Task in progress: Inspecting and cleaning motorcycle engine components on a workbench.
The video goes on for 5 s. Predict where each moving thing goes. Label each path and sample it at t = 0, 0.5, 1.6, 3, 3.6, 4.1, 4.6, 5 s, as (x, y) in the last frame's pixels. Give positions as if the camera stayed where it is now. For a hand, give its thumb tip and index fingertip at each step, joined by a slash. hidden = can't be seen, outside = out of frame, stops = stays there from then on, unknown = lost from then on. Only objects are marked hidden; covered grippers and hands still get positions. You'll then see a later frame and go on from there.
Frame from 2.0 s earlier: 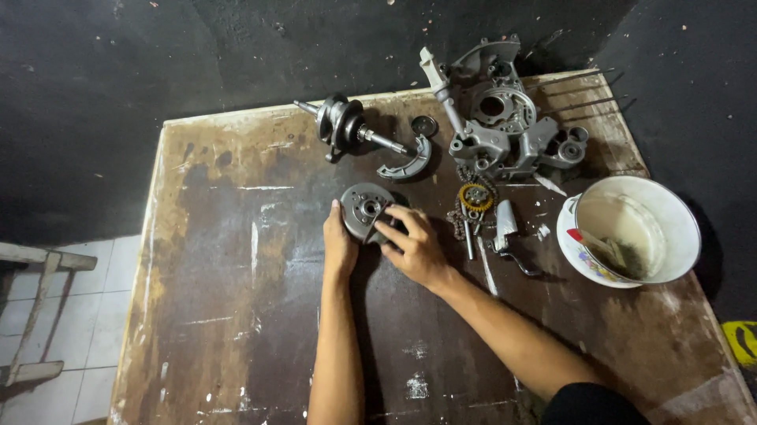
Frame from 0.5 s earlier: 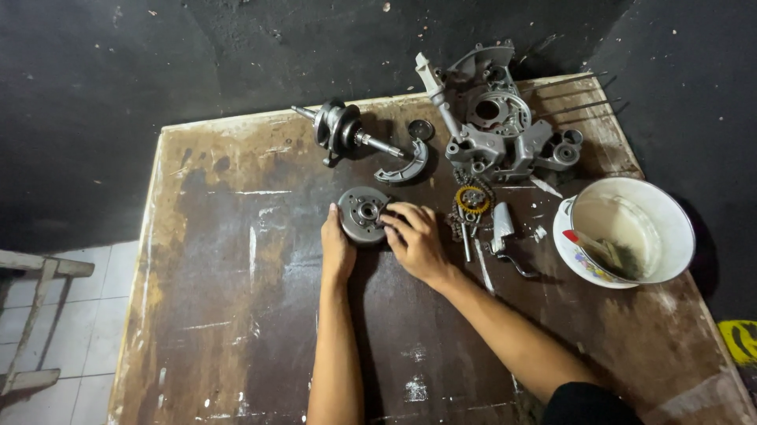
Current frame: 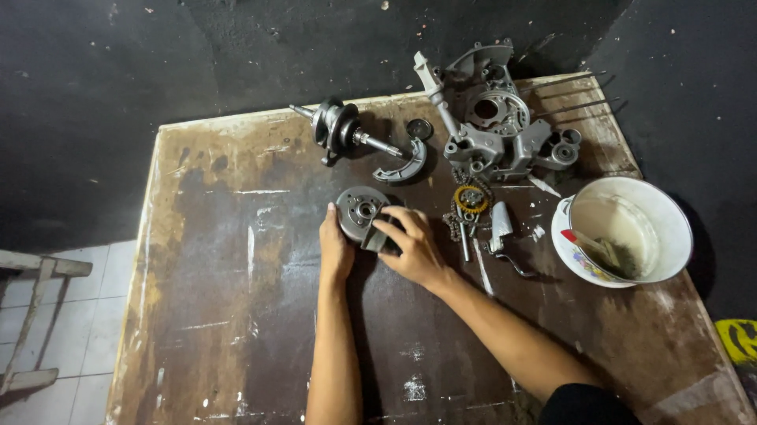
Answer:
folded dark sandpaper: (375, 235) (373, 236) (376, 231) (379, 218) (380, 218) (375, 234) (390, 208) (369, 218)
left hand: (330, 206)/(358, 203) (329, 205)/(356, 202) (329, 205)/(354, 202) (329, 205)/(357, 203) (330, 205)/(355, 202) (330, 205)/(355, 203) (340, 208)/(362, 205) (346, 212)/(362, 202)
right hand: (374, 252)/(375, 224) (376, 247)/(372, 231) (386, 236)/(378, 227) (377, 249)/(381, 220) (380, 241)/(381, 222) (375, 257)/(377, 228) (378, 245)/(390, 214) (371, 261)/(375, 217)

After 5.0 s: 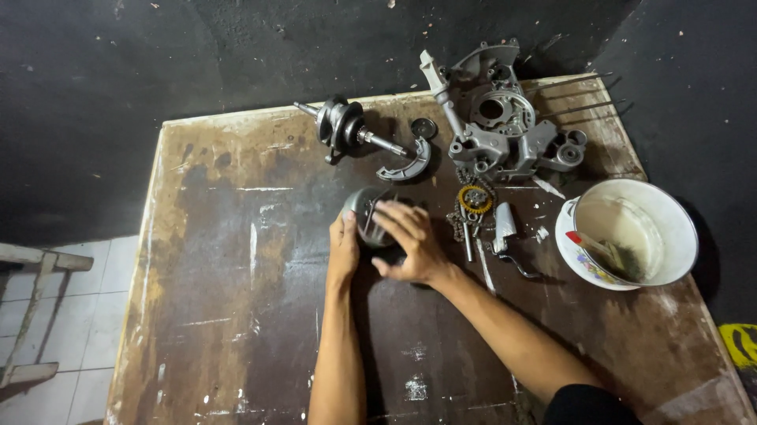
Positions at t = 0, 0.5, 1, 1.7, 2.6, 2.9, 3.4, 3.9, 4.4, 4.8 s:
folded dark sandpaper: (373, 217) (377, 220) (378, 221) (377, 217) (375, 223) (378, 220) (383, 214) (392, 209) (381, 231) (392, 210)

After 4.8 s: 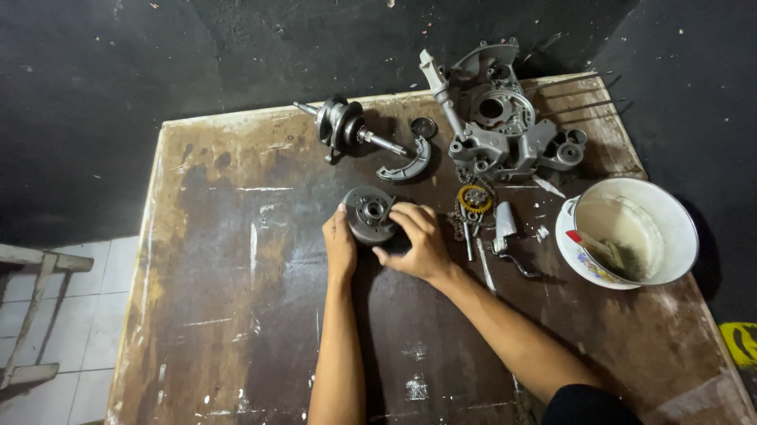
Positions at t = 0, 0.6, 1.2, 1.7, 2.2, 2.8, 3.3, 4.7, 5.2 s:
folded dark sandpaper: (392, 210) (384, 225) (376, 238) (394, 206) (390, 214) (396, 203) (392, 209) (393, 208) (396, 201)
right hand: (378, 250)/(391, 216) (375, 252)/(382, 229) (370, 262)/(376, 235) (386, 233)/(393, 218) (379, 248)/(384, 232) (384, 236)/(388, 219) (378, 250)/(379, 232) (380, 247)/(381, 229) (383, 240)/(388, 220)

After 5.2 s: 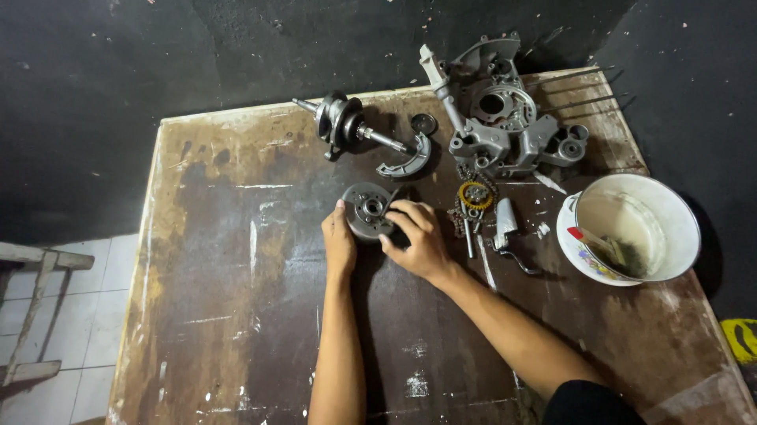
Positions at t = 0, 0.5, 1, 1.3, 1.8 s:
right hand: (383, 237)/(388, 217) (380, 243)/(385, 223) (385, 234)/(388, 222) (385, 231)/(391, 218) (377, 248)/(382, 235)

